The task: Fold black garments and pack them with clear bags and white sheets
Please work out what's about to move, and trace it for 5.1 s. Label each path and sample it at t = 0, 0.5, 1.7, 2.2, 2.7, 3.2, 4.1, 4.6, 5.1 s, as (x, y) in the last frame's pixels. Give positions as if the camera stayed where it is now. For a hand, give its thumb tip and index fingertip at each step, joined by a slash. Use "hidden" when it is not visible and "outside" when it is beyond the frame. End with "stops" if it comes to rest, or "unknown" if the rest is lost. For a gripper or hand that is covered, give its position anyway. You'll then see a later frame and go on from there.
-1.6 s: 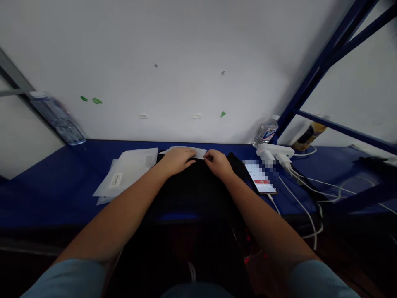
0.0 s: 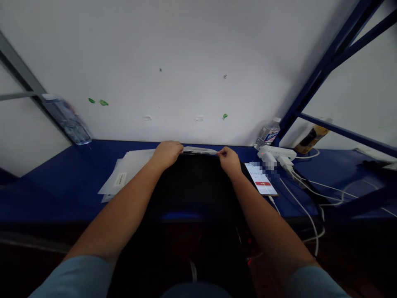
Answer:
left hand: (181, 150)/(180, 154) (190, 155)/(188, 157) (195, 157)/(194, 159) (196, 158)/(195, 160) (196, 157)/(195, 160) (199, 158)/(197, 160) (195, 157)/(193, 160) (194, 158)/(194, 158) (191, 150)/(190, 152)
right hand: (218, 154)/(218, 155) (207, 162)/(203, 152) (207, 156)/(205, 160) (202, 159)/(199, 158) (201, 157)/(199, 159) (199, 157)/(198, 160) (211, 157)/(207, 158) (204, 159)/(200, 157) (203, 159)/(197, 158)

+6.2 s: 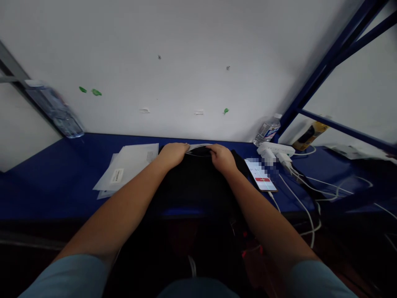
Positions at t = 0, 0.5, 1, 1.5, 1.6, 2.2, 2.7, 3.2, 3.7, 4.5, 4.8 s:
left hand: (183, 152)/(190, 148) (174, 147)/(178, 144) (179, 153)/(183, 150) (182, 150)/(178, 153) (182, 151)/(178, 154) (165, 156)/(167, 152) (159, 153)/(165, 152) (159, 153)/(165, 152) (159, 153)/(165, 153) (162, 155)/(168, 154) (162, 156)/(168, 155)
right hand: (212, 151)/(204, 148) (210, 166)/(198, 158) (212, 169)/(194, 163) (211, 170)/(194, 162) (210, 171)/(194, 160) (210, 166)/(195, 160) (190, 164)/(170, 158) (183, 174)/(182, 169) (158, 191)/(167, 174) (179, 168)/(179, 159) (169, 183)/(171, 174)

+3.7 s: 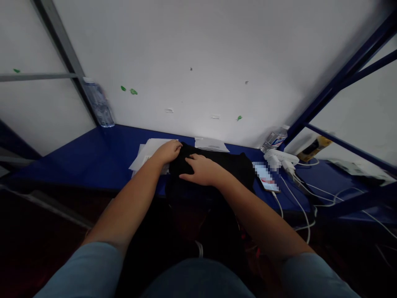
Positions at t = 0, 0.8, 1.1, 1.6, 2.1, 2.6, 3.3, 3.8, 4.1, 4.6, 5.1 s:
left hand: (180, 147)/(184, 148) (183, 149)/(187, 149) (182, 150)/(186, 149) (180, 147)/(185, 147) (173, 143)/(177, 143) (176, 145)/(179, 145) (190, 169)/(196, 158) (177, 160)/(193, 155) (190, 155)/(195, 153) (194, 158)/(192, 154) (192, 159)/(188, 159)
right hand: (181, 176)/(186, 165) (199, 160)/(198, 153) (189, 172)/(189, 165) (188, 169)/(191, 165) (191, 170)/(187, 165) (212, 156)/(211, 149) (209, 170)/(210, 161) (238, 165)/(234, 149) (249, 173)/(255, 157) (227, 162)/(226, 158) (227, 163)/(228, 161)

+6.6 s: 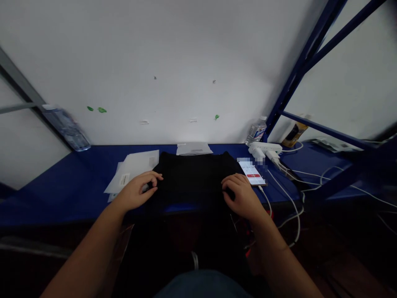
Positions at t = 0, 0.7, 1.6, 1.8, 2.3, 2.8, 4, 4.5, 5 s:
left hand: (158, 185)/(154, 189) (182, 175)/(181, 165) (182, 177)/(181, 166) (177, 172)/(179, 166) (173, 170)/(174, 166) (169, 163)/(173, 161) (175, 202)/(182, 180) (175, 191)/(183, 185) (170, 188)/(177, 183)
right hand: (225, 192)/(223, 192) (198, 180)/(202, 166) (203, 179)/(203, 168) (204, 180)/(203, 169) (220, 161)/(218, 157) (220, 154)/(218, 155) (210, 199)/(204, 178) (204, 198)/(198, 180) (231, 195)/(212, 181)

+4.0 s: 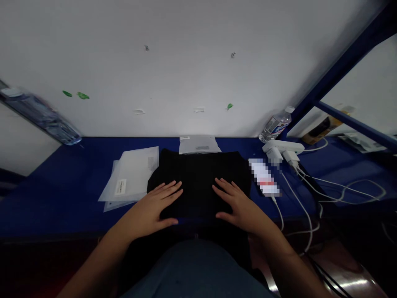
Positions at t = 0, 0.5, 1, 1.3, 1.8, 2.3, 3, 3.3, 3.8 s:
left hand: (178, 216)/(185, 189) (177, 204)/(187, 195) (172, 200)/(179, 192) (161, 202)/(171, 197) (166, 179)/(170, 179) (180, 174)/(183, 161) (176, 189)/(183, 174) (175, 189)/(176, 170) (172, 185)/(175, 170)
right hand: (216, 211)/(211, 186) (210, 209)/(203, 188) (239, 207)/(219, 189) (244, 200)/(233, 194) (241, 174)/(237, 174) (228, 168)/(228, 156) (240, 184)/(225, 173) (249, 184)/(240, 168) (235, 173)/(228, 162)

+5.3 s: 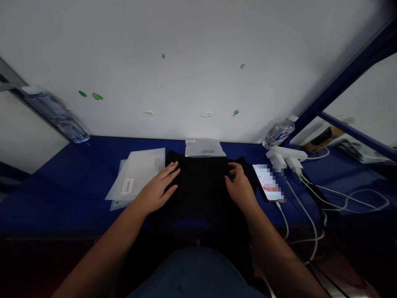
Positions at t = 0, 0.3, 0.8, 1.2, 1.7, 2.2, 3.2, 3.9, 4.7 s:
left hand: (178, 185)/(182, 169) (178, 186)/(184, 178) (177, 185)/(183, 179) (176, 186)/(183, 179) (176, 186)/(184, 180) (176, 185)/(183, 178) (197, 155)/(197, 155) (198, 146)/(196, 147) (190, 143)/(190, 143)
right hand: (228, 176)/(229, 165) (248, 178)/(251, 166) (208, 167)/(197, 150) (195, 173)/(188, 159) (192, 186)/(185, 175) (196, 183)/(188, 173) (209, 167)/(201, 167) (210, 167)/(202, 168) (206, 171)/(205, 158)

